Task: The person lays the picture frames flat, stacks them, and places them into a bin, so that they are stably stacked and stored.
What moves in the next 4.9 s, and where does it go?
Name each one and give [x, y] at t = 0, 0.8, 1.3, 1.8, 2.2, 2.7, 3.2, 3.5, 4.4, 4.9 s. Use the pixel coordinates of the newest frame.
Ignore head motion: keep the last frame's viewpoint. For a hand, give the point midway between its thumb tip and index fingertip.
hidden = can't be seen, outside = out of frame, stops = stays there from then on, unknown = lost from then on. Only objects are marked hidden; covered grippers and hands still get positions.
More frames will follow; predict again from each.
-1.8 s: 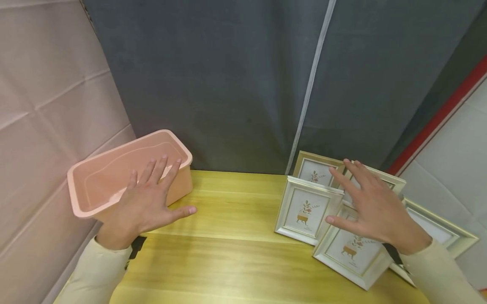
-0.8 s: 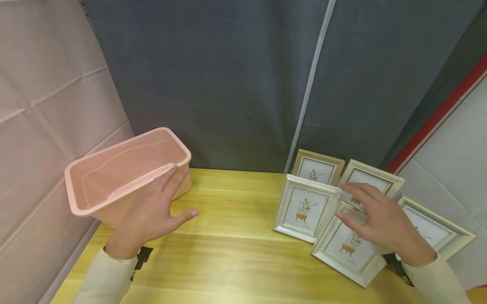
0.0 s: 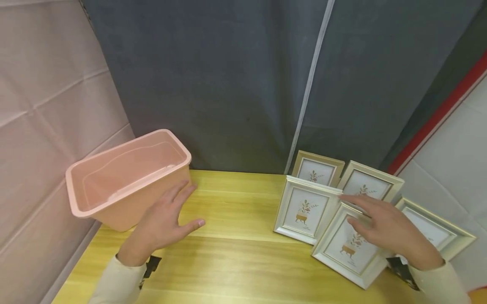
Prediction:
white picture frame with gold trim: [353, 245] [353, 247] [349, 250] [341, 249] [341, 254] [339, 260] [327, 261] [313, 255] [280, 254] [276, 249]
left hand: [198, 203] [208, 209] [214, 213] [222, 216] [233, 219] [244, 225] [252, 227] [258, 227] [263, 231] [258, 228]
right hand: [344, 211] [348, 215] [351, 219] [349, 218] [351, 221] [351, 225] [343, 225] [329, 220] [301, 215] [299, 211]

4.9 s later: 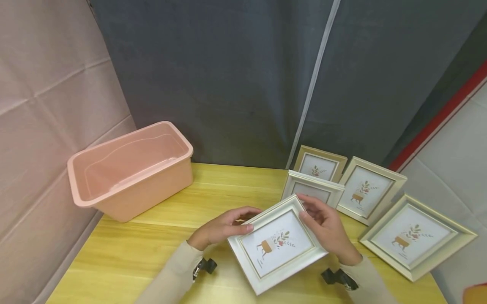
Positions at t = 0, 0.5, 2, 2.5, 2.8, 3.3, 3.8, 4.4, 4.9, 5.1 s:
white picture frame with gold trim: [277, 243] [274, 240] [269, 240] [263, 243] [261, 245] [258, 248] stops
left hand: [259, 222] [251, 220] [234, 228] [231, 228] [229, 229] [228, 232] stops
right hand: [300, 206] [298, 209] [300, 216] [295, 224] [292, 227] [290, 231] [289, 233] [288, 234] stops

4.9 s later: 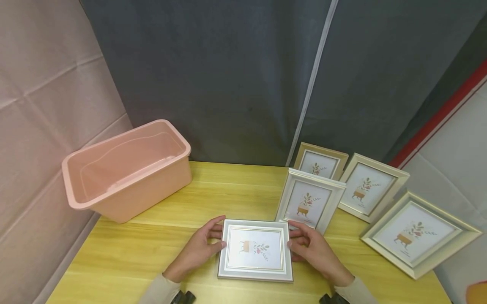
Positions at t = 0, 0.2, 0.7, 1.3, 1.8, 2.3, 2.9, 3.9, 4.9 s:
right hand: [288, 234] [287, 235] [287, 237] [293, 223] [305, 210] [312, 195] [321, 175] [313, 182] [320, 180]

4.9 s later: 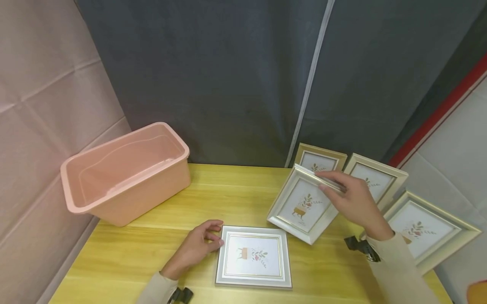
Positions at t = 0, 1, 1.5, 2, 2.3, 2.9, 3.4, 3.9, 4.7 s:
white picture frame with gold trim: [305, 204] [289, 218] [281, 229] [274, 236] [275, 235] [272, 232] [270, 230] [269, 228] [267, 228]
left hand: [223, 234] [236, 221] [244, 223] [248, 226] [247, 226] [243, 227] [239, 229] [238, 226] [234, 223]
right hand: [319, 181] [313, 194] [306, 201] [301, 207] [301, 208] [300, 209] [301, 210] [302, 211] [300, 218]

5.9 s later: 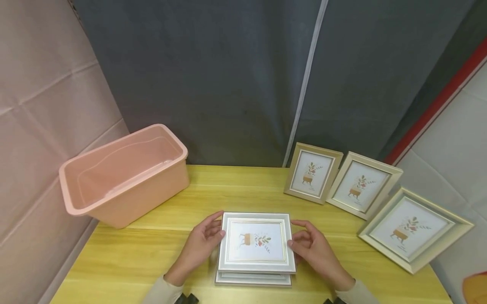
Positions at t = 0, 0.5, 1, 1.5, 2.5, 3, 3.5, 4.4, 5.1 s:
white picture frame with gold trim: [253, 260] [253, 260] [253, 260] [253, 258] [256, 244] stops
cream and pale green picture frame: [410, 229] [410, 229] [410, 229] [410, 229] [410, 229] [410, 229] [410, 229] [410, 229] [400, 233]
right hand: [289, 235] [288, 239] [287, 241] [286, 241] [304, 203] [356, 185] [408, 185] [431, 195] [422, 202]

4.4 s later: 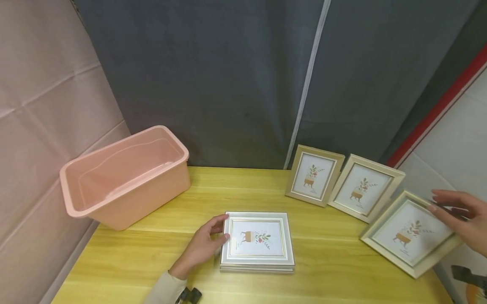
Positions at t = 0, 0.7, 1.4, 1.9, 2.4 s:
cream and pale green picture frame: [412, 233] [404, 236] [383, 230] [372, 224] [340, 217]
left hand: [228, 227] [228, 227] [227, 227] [227, 225] [223, 217]
right hand: [434, 198] [426, 205] [422, 203] [411, 199] [380, 195]

